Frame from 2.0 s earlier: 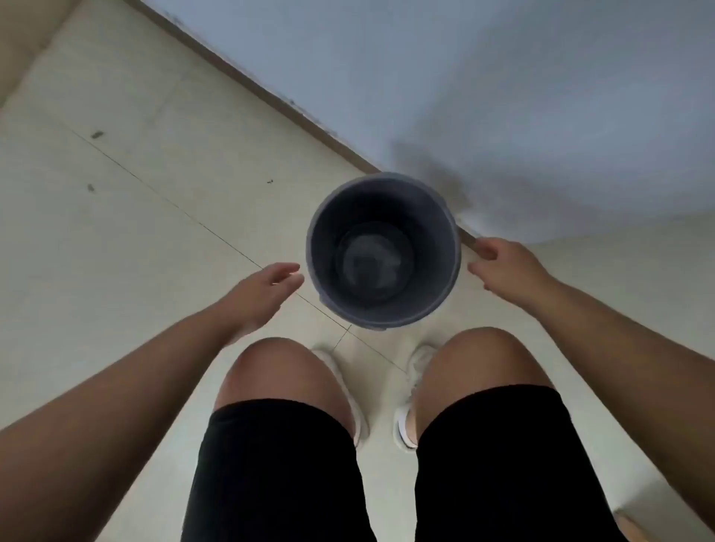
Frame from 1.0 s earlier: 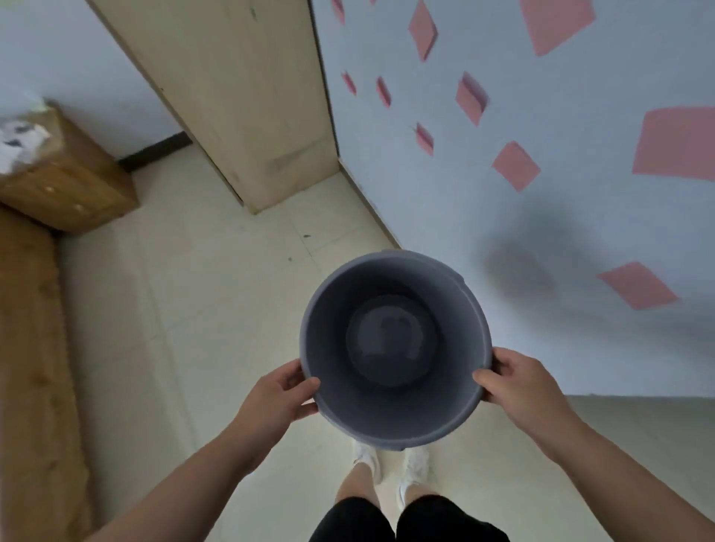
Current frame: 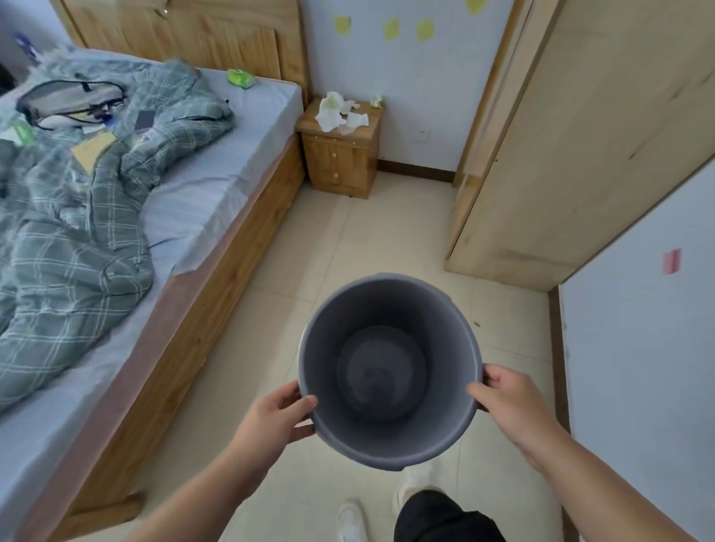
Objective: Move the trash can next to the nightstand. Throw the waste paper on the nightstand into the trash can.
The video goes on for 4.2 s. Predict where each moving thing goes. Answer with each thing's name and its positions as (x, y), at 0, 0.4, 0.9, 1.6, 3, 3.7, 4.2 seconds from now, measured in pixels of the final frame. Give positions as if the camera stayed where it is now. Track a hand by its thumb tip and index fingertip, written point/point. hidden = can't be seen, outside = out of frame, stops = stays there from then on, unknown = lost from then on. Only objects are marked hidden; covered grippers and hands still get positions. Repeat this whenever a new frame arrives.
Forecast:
gray plastic trash can: (390, 371) (394, 262) (361, 174) (352, 100) (330, 172) stops
left hand: (310, 398)/(323, 386) (332, 279)/(343, 272) (314, 186)/(321, 185) (316, 110)/(321, 108) (310, 187)/(310, 181) (313, 157)/(309, 160) (296, 81)/(296, 78)
right hand: (469, 388)/(459, 389) (456, 276)/(449, 276) (412, 178)/(408, 179) (391, 101)/(388, 106) (353, 173)/(352, 174) (351, 150)/(351, 153) (352, 74)/(348, 76)

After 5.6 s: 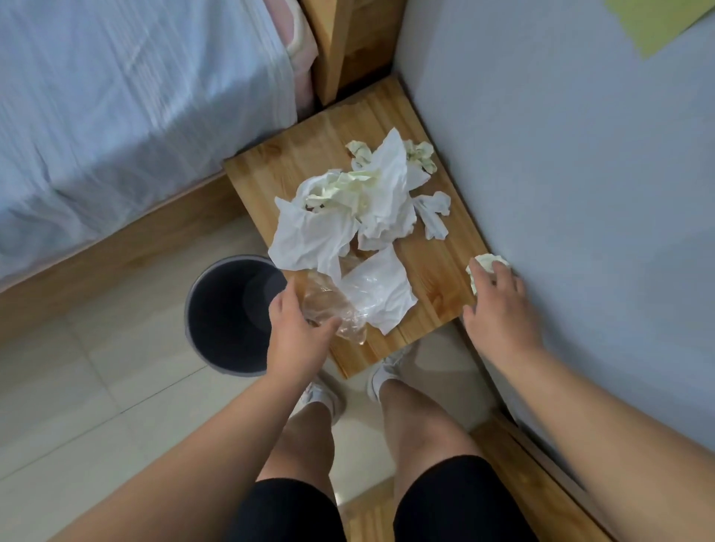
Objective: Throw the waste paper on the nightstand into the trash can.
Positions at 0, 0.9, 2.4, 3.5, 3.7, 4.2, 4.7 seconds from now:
clear plastic wrapper: (332, 306) (359, 321) (260, 294) (260, 294) (260, 294) hidden hidden
pale green paper ball: (486, 269) (446, 279) (286, 317) stops
white tissue sheet: (307, 237) (307, 237) (307, 237) (335, 262) (321, 274) (234, 332) (251, 293)
twisted pale green tissue: (344, 190) (344, 190) (344, 190) (408, 190) (391, 215) (288, 290) (267, 285)
left hand: (339, 315)/(297, 277) (339, 309)/(318, 311) (221, 326)/(226, 324) (298, 259)/(300, 221) (275, 274)/(275, 246) (192, 375)/(191, 350) (215, 358)/(202, 350)
right hand: (472, 311)/(477, 268) (422, 299)/(419, 274) (284, 285)/(282, 260) (395, 189)/(397, 173) (373, 210)/(371, 194) (250, 311)/(246, 307) (241, 317)/(261, 289)

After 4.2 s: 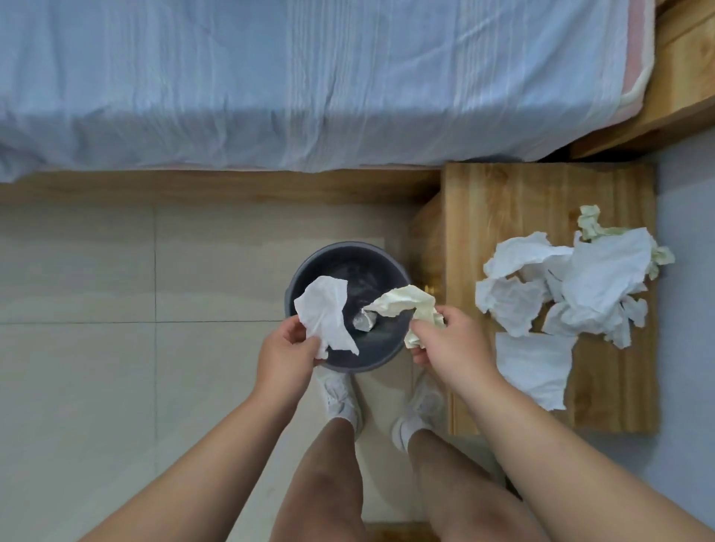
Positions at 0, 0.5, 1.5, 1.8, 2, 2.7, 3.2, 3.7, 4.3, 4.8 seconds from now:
white tissue sheet: (325, 313) (342, 280) (342, 280) (342, 280) (342, 280) (342, 280) (342, 280) hidden hidden hidden
twisted pale green tissue: (407, 304) (368, 282) (368, 282) (368, 282) (368, 282) (368, 282) (368, 282) hidden hidden hidden
crumpled white tissue: (513, 302) (513, 302) (525, 313) (537, 332) (528, 349) (320, 321) (333, 308) hidden hidden hidden
flat white tissue square: (536, 367) (536, 367) (516, 367) (540, 375) (570, 382) (402, 312) (372, 295) hidden hidden hidden
long white tissue: (523, 253) (523, 253) (523, 253) (523, 253) (523, 253) (523, 253) (523, 253) (523, 253) (528, 255) (563, 235)
small crumpled white tissue: hidden hidden hidden hidden hidden hidden hidden hidden (607, 284) (692, 247)
left hand: (314, 349)/(325, 324) (332, 340)/(312, 322) (501, 326)/(513, 288) (506, 330)/(518, 321) (494, 354)/(518, 345) (311, 329)/(324, 335) (333, 330)/(333, 320) (473, 286)/(469, 268) (510, 256)/(536, 241) (542, 234)/(559, 229)
right hand: (414, 321)/(415, 317) (391, 319)/(410, 298) (521, 410)/(537, 367) (554, 393)/(544, 392) (569, 395)/(583, 419) (407, 317)/(409, 336) (381, 316)/(401, 299) (529, 310)/(532, 299) (601, 290)/(601, 285) outside/(699, 291)

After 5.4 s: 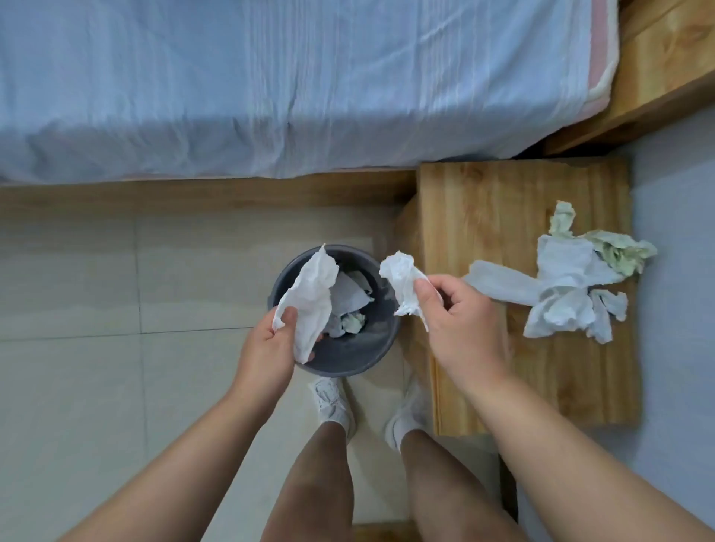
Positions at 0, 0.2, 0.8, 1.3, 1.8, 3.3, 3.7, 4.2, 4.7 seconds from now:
long white tissue: (309, 300) (283, 329) (339, 288) hidden hidden hidden hidden hidden hidden
small crumpled white tissue: (402, 279) (356, 305) hidden hidden hidden hidden hidden hidden hidden
folded white tissue strip: (502, 283) (502, 283) (502, 283) (502, 283) (511, 308) (295, 322) hidden hidden hidden
wrinkled white tissue: (561, 312) (561, 312) (561, 312) (561, 312) (553, 331) (340, 304) (351, 283) hidden hidden
crumpled white tissue: (570, 260) (570, 260) (570, 260) (570, 260) (570, 260) (570, 260) (570, 260) (570, 260) (513, 324)
twisted white tissue: hidden hidden hidden hidden hidden hidden (633, 294) (633, 294) (591, 327)
left hand: (287, 309)/(314, 314) (279, 337)/(290, 342) (321, 326)/(326, 325) (499, 303)/(497, 275) (498, 304)/(505, 309) (289, 324)/(283, 319) (339, 307)/(345, 297) (548, 307)/(561, 273) (495, 328)/(505, 324)
right hand: (419, 281)/(411, 298) (370, 300)/(367, 317) (395, 315)/(385, 306) (587, 295)/(605, 283) (553, 343)/(559, 342) (348, 314)/(365, 306) (407, 310)/(404, 298) (610, 318)/(649, 278) (593, 346)/(595, 343)

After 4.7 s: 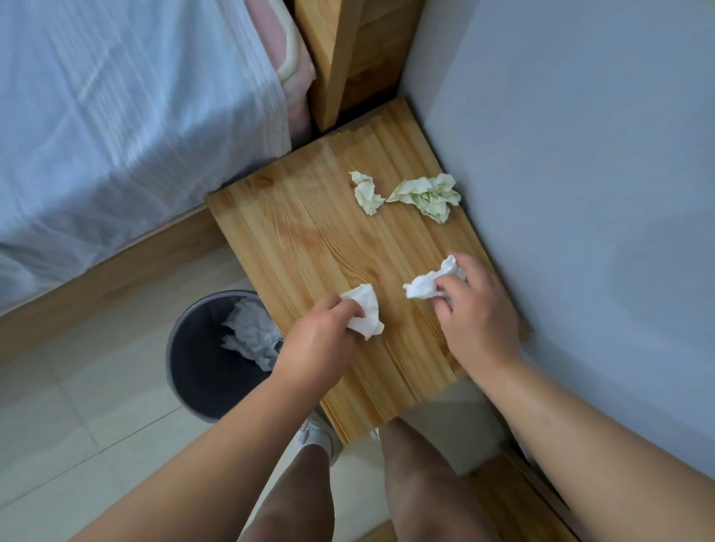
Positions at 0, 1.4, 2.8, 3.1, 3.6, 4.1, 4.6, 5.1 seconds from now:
gray plastic trash can: (234, 355) (234, 355) (234, 355) (234, 355) (234, 355) (234, 355) (234, 355) (221, 370)
crumpled white tissue: (363, 310) (177, 374) hidden hidden hidden hidden hidden hidden
twisted white tissue: (432, 279) (202, 354) hidden hidden hidden hidden hidden hidden
crumpled pale green paper scraps: (427, 194) (427, 194) (420, 226) (341, 261) (178, 399) (190, 368) stops
small white tissue scrap: (455, 261) (455, 261) (437, 315) (405, 313) (252, 354) hidden hidden hidden
left hand: (345, 323)/(358, 312) (174, 397)/(187, 388) (411, 240)/(412, 211) (348, 276)/(340, 253) (176, 410)/(151, 398) (177, 398)/(160, 384) (161, 421)/(155, 408) (180, 415)/(169, 390)
right hand: (439, 297)/(440, 293) (217, 363)/(234, 362) (437, 318)/(443, 318) (398, 315)/(399, 316) (229, 358)/(229, 370) (220, 380)/(235, 349) (256, 368)/(261, 348) (280, 360)/(265, 347)

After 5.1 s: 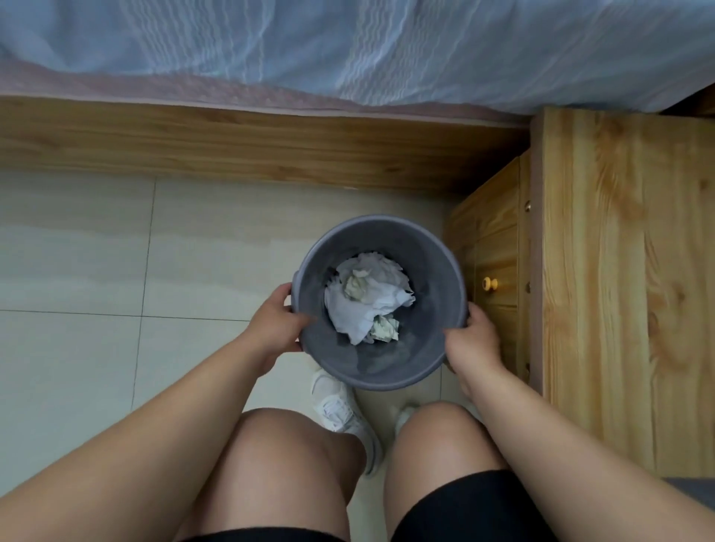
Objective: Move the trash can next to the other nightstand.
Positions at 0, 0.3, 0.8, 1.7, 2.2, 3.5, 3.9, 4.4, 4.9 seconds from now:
gray plastic trash can: (380, 302) (325, 323) hidden hidden hidden hidden hidden hidden hidden
pale green paper ball: (384, 329) (373, 342) outside outside outside outside outside outside outside
crumpled pale green paper scraps: (356, 284) (295, 304) hidden hidden hidden hidden hidden hidden hidden
left hand: (308, 322)/(305, 291) (199, 402)/(201, 337) unknown
right hand: (443, 330)/(442, 306) (462, 324)/(454, 270) unknown

